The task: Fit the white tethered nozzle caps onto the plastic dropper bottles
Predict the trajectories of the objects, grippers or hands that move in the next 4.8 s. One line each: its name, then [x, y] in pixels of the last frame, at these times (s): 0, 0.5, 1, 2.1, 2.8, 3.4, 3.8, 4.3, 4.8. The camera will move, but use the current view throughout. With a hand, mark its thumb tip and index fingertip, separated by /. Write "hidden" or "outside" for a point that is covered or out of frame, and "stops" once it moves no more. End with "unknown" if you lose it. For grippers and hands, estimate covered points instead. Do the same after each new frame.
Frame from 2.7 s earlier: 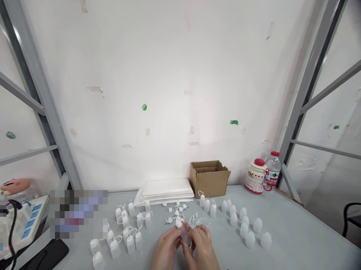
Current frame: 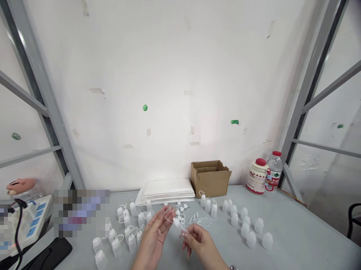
translucent plastic dropper bottle: [182, 230] [182, 232] [183, 231] [199, 219] [223, 216] stops
white tethered nozzle cap: [176, 222] [175, 223] [176, 224] [195, 213] [223, 209] [228, 210] stops
translucent plastic dropper bottle: [235, 219] [235, 219] [235, 219] [235, 219] [235, 219] [235, 219] [250, 228] [199, 239] [185, 238]
white cap tether with ring: hidden hidden hidden [198, 242] [193, 247] [188, 234] [188, 233] [175, 219] [172, 218]
left hand: [164, 212]/[166, 207] [169, 211]/[175, 212] [173, 214]/[178, 217] [181, 223]/[184, 217] [182, 239]/[189, 239] [180, 231]/[183, 236] [179, 223]/[180, 220] [173, 218]/[174, 212] [175, 215]/[173, 214]
right hand: [183, 230]/[185, 239] [181, 232]/[185, 240] [181, 233]/[189, 242] [196, 215]/[197, 215] [224, 212]/[222, 211] [236, 206]/[237, 208] [236, 213]/[235, 217] [197, 233]/[196, 236] [185, 245]/[183, 247]

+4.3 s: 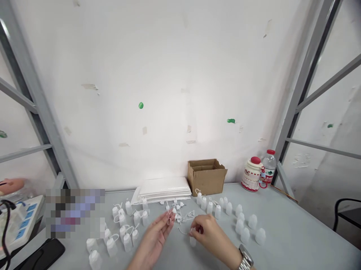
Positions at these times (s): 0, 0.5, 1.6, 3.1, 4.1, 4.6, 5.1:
translucent plastic dropper bottle: [193, 238] [180, 237] [182, 230] [181, 235] [184, 235] [179, 229] [180, 229]
white cap tether with ring: [171, 218] [169, 217] [177, 221] [173, 236] [184, 230] [179, 220] [178, 221]
left hand: [170, 216]/[170, 211] [171, 213]/[169, 212] [176, 219]/[179, 214] [180, 222]/[188, 221] [179, 224]/[187, 224] [174, 223]/[181, 216] [177, 224]/[184, 218]
right hand: [193, 230]/[192, 233] [181, 243]/[179, 245] [180, 232]/[183, 237] [181, 229]/[181, 247] [189, 231]/[185, 247] [179, 233]/[177, 237] [177, 234]/[180, 234]

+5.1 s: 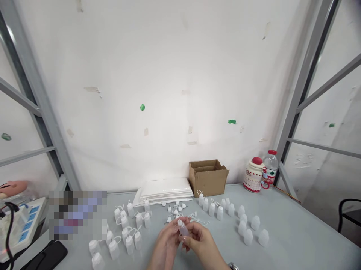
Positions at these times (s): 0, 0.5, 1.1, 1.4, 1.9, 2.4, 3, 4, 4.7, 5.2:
translucent plastic dropper bottle: [183, 229] [184, 229] [182, 231] [192, 214] [193, 212] [196, 214] [187, 225] [187, 228] [183, 231] [184, 232]
white cap tether with ring: [180, 223] [181, 221] [180, 226] [184, 239] stops
white tethered nozzle cap: hidden hidden hidden hidden [170, 218] [168, 213] [178, 221] [180, 222] stops
left hand: [180, 226]/[186, 219] [181, 225]/[187, 219] [186, 229]/[188, 225] [171, 214]/[175, 212] [167, 227]/[174, 220] [171, 212]/[168, 207] [181, 223]/[178, 216] [178, 220]/[180, 220] stops
right hand: [180, 236]/[183, 235] [183, 237]/[181, 237] [177, 240]/[179, 238] [190, 220]/[188, 220] [191, 217]/[188, 219] [192, 216]/[193, 212] [188, 229]/[185, 223] [190, 234]/[184, 225] [183, 229]/[181, 241] [183, 232]/[185, 239]

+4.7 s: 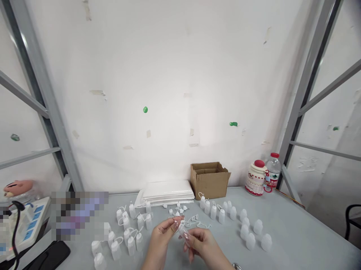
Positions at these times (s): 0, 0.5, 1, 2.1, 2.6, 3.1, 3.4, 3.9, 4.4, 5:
left hand: [179, 220]/[182, 219] [181, 223]/[183, 220] [179, 221]/[180, 218] [179, 221]/[179, 218] [179, 221]/[178, 220] [171, 214]/[177, 210] [169, 216]/[172, 209] [169, 218]/[170, 213] [170, 217]/[173, 215] [173, 217]/[175, 217]
right hand: [184, 232]/[183, 243] [184, 234]/[186, 242] [186, 229]/[187, 238] [189, 222]/[186, 243] [189, 224]/[187, 240] [192, 216]/[195, 247] [189, 220]/[192, 251] [188, 224]/[187, 244] [187, 225]/[189, 244] [185, 229]/[189, 247]

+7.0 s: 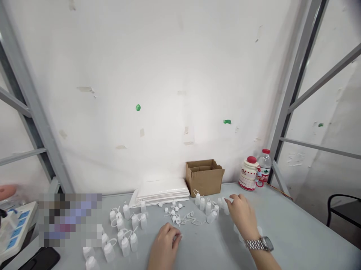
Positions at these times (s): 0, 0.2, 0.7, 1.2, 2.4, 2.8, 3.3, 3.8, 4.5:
translucent plastic dropper bottle: [227, 208] [227, 208] [227, 209] [207, 209] [178, 235] [182, 230] [183, 231] [181, 229] [181, 228]
white cap tether with ring: [180, 235] [180, 235] [176, 232] [174, 229] [174, 223] [178, 221] stops
left hand: [178, 234]/[183, 239] [178, 233]/[182, 239] [176, 230]/[179, 234] [175, 222]/[174, 226] [178, 222]/[178, 218] [178, 221]/[181, 218] [178, 222]/[180, 218] [177, 223]/[183, 221] [177, 229]/[185, 219]
right hand: [227, 198]/[229, 199] [225, 197]/[226, 198] [229, 203]/[229, 206] [213, 199]/[213, 200] [178, 245]/[181, 248] [180, 235]/[183, 240] [181, 237]/[179, 232] [176, 233]/[177, 241] [180, 231]/[178, 241]

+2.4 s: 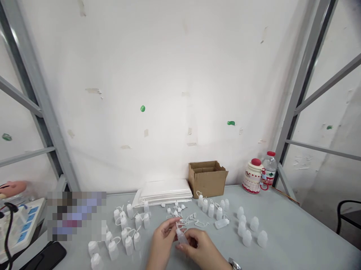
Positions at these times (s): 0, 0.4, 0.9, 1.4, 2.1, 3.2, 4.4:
translucent plastic dropper bottle: [181, 236] [185, 231] [186, 233] [183, 230] [184, 229] [183, 237] [183, 238]
left hand: [180, 223]/[181, 219] [181, 222]/[183, 220] [181, 223]/[182, 219] [180, 224]/[186, 222] [180, 230]/[188, 221] [180, 225]/[187, 223] [178, 227]/[187, 226]
right hand: [180, 246]/[183, 250] [182, 236]/[186, 241] [184, 239]/[182, 233] [179, 234]/[180, 242] [183, 233]/[181, 242] [183, 232]/[182, 251] [185, 234]/[178, 250]

